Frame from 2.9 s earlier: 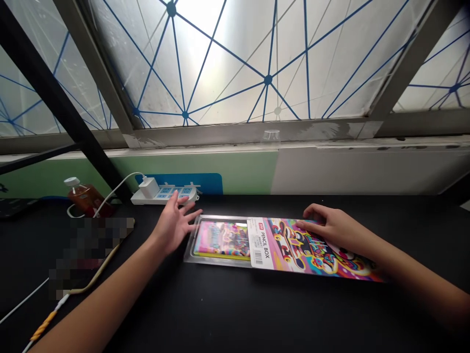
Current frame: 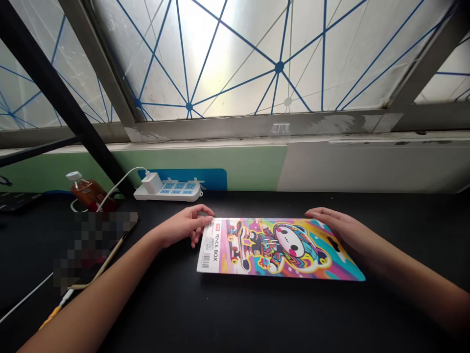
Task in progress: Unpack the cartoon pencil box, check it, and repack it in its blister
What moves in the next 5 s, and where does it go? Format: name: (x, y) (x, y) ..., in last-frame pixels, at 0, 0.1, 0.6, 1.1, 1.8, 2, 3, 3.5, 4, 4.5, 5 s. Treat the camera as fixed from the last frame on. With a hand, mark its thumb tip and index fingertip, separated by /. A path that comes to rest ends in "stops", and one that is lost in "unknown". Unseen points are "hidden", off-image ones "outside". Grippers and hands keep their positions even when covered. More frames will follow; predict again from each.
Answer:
colorful cartoon backing card: (275, 247) (274, 250) (262, 242) (272, 228) (256, 245) (253, 247) (260, 274) (264, 211) (264, 221) (265, 236) (274, 242)
clear plastic blister tray: hidden hidden hidden hidden (256, 226) (253, 235) (258, 249) (260, 240) (264, 233) (262, 258) (246, 254)
green cartoon pencil box: hidden hidden hidden hidden (256, 226) (253, 235) (255, 247) (256, 240) (262, 233) (260, 257) (244, 249)
left hand: (218, 217)/(214, 219) (216, 218)/(208, 222) (209, 206)/(203, 215) (205, 214)/(200, 215) (198, 214)/(187, 222) (201, 234)/(211, 215) (221, 248)/(226, 210) (199, 230)/(217, 214) (221, 249)/(226, 226) (209, 283)/(233, 227) (229, 290)/(240, 227)
right hand: (311, 212)/(305, 220) (314, 227)/(299, 222) (312, 232)/(297, 213) (323, 217)/(331, 208) (319, 238)/(322, 230) (322, 248)/(320, 250) (303, 263)/(288, 223) (303, 245)/(299, 217) (303, 238)/(305, 209) (309, 251)/(292, 235) (284, 275)/(269, 235)

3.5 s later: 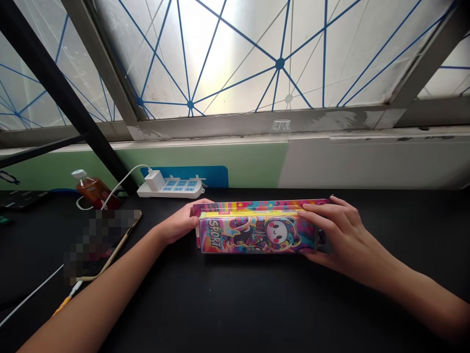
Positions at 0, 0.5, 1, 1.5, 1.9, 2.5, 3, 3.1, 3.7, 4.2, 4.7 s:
colorful cartoon backing card: (264, 207) (264, 216) (265, 230) (275, 236) (275, 237) (296, 228) (326, 229) (337, 229) (348, 234) (356, 228) (314, 305)
clear plastic blister tray: (261, 234) (265, 228) (264, 252) (249, 248) (239, 245) (224, 241) (249, 228) (253, 227) (252, 223) (240, 216) (264, 223)
green cartoon pencil box: (257, 234) (262, 228) (261, 251) (245, 244) (235, 239) (221, 233) (241, 230) (245, 229) (244, 225) (234, 217) (258, 223)
left hand: (201, 224)/(219, 210) (222, 243)/(227, 221) (212, 275)/(234, 222) (231, 282)/(241, 222) (227, 275)/(240, 218) (219, 251)/(231, 213) (244, 255)/(232, 216) (244, 256)/(232, 215) (227, 231)/(233, 213) (219, 222)/(220, 212) (220, 213)/(227, 207)
right hand: (303, 240)/(299, 212) (303, 232)/(304, 204) (309, 245)/(292, 230) (285, 268)/(270, 230) (277, 281)/(261, 243) (271, 271)/(266, 231) (277, 255)/(282, 229) (284, 253)/(290, 228) (300, 236)/(288, 219) (330, 227)/(294, 209) (228, 331)/(221, 301)

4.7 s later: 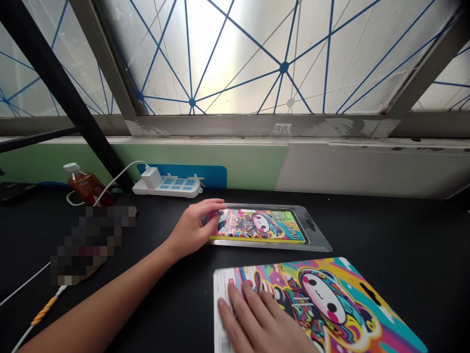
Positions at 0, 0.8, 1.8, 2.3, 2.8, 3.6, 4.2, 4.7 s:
colorful cartoon backing card: (308, 309) (279, 281) (268, 249) stops
clear plastic blister tray: (266, 227) (261, 226) (259, 226) (257, 219) stops
green cartoon pencil box: (257, 226) (252, 225) (250, 219) (247, 216) (269, 278) (260, 281) (269, 283) (275, 274)
left hand: (219, 214)/(226, 208) (217, 217)/(219, 207) (223, 228)/(223, 203) (218, 216)/(216, 191) (218, 299)/(234, 264) (215, 305)/(207, 228) (222, 301)/(208, 228) (224, 281)/(224, 258)
right hand: (223, 336)/(217, 305) (221, 315)/(207, 271) (265, 228)/(265, 208) (268, 220)/(277, 209) (320, 301)/(303, 291) (310, 315)/(289, 277) (340, 260)/(317, 254) (326, 282)/(317, 255)

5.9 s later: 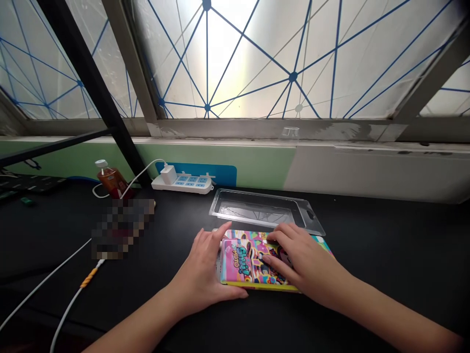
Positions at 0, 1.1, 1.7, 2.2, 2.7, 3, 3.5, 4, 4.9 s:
colorful cartoon backing card: (273, 250) (273, 250) (273, 250) (273, 250) (273, 250) (273, 250) (273, 250) (273, 250) (277, 263)
green cartoon pencil box: (268, 262) (278, 261) (278, 262) (280, 264) (279, 262) (285, 257) (260, 209) (259, 211) (258, 215)
left hand: (240, 292)/(231, 223) (229, 269)/(231, 235) (224, 283)/(230, 235) (225, 263)/(229, 236) (230, 292)/(226, 231) (232, 265)/(234, 217) (229, 205)/(221, 188) (229, 208)/(224, 191) (257, 208)/(253, 194)
right hand: (265, 253)/(269, 247) (341, 333)/(337, 328) (367, 336)/(321, 256) (329, 286)/(320, 271) (321, 291)/(305, 247) (328, 285)/(310, 235) (284, 226)/(277, 201) (285, 225)/(276, 205) (241, 261)/(239, 239)

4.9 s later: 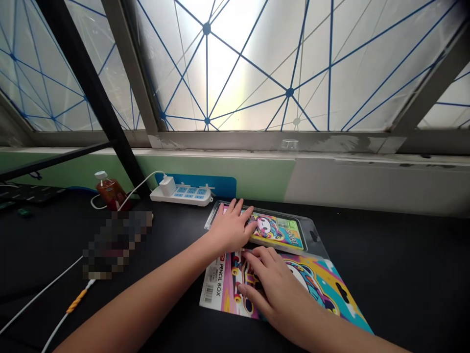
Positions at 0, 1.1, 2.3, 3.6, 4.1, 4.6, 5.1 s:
colorful cartoon backing card: (279, 284) (305, 321) (359, 270) (343, 279) (293, 266) (295, 266) (298, 264)
clear plastic blister tray: (266, 229) (235, 232) (244, 244) (257, 258) hidden hidden hidden
green cartoon pencil box: (258, 229) (231, 232) (237, 243) (252, 256) hidden hidden hidden
left hand: (257, 222)/(253, 207) (231, 228)/(230, 212) (233, 237)/(234, 219) (211, 197)/(215, 201) (221, 209)/(225, 209) (236, 224)/(232, 220) (236, 219)/(233, 223)
right hand: (241, 282)/(239, 257) (257, 303)/(265, 304) (305, 235)/(326, 246) (283, 243)/(283, 232) (236, 231)/(235, 220) (266, 311)/(250, 313) unknown

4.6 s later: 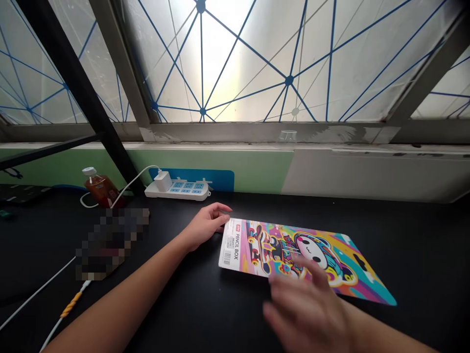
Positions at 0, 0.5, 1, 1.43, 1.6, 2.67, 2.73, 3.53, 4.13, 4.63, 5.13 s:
colorful cartoon backing card: (297, 256) (300, 255) (278, 238) (275, 231) (274, 232) (271, 236) (272, 234) (266, 277) (263, 277) (270, 207) (275, 208)
clear plastic blister tray: hidden hidden hidden hidden hidden hidden hidden (263, 253) (263, 252) (269, 232) (273, 232)
green cartoon pencil box: hidden hidden hidden hidden hidden hidden hidden (258, 251) (259, 251) (266, 231) (270, 232)
left hand: (237, 217)/(232, 213) (236, 212)/(234, 216) (235, 213)/(231, 215) (231, 207)/(225, 207) (232, 207)/(225, 207) (213, 191)/(215, 207) (212, 191)/(213, 207) (238, 235)/(241, 228) (236, 225)/(238, 231) (229, 208)/(226, 200) (235, 221)/(223, 205)

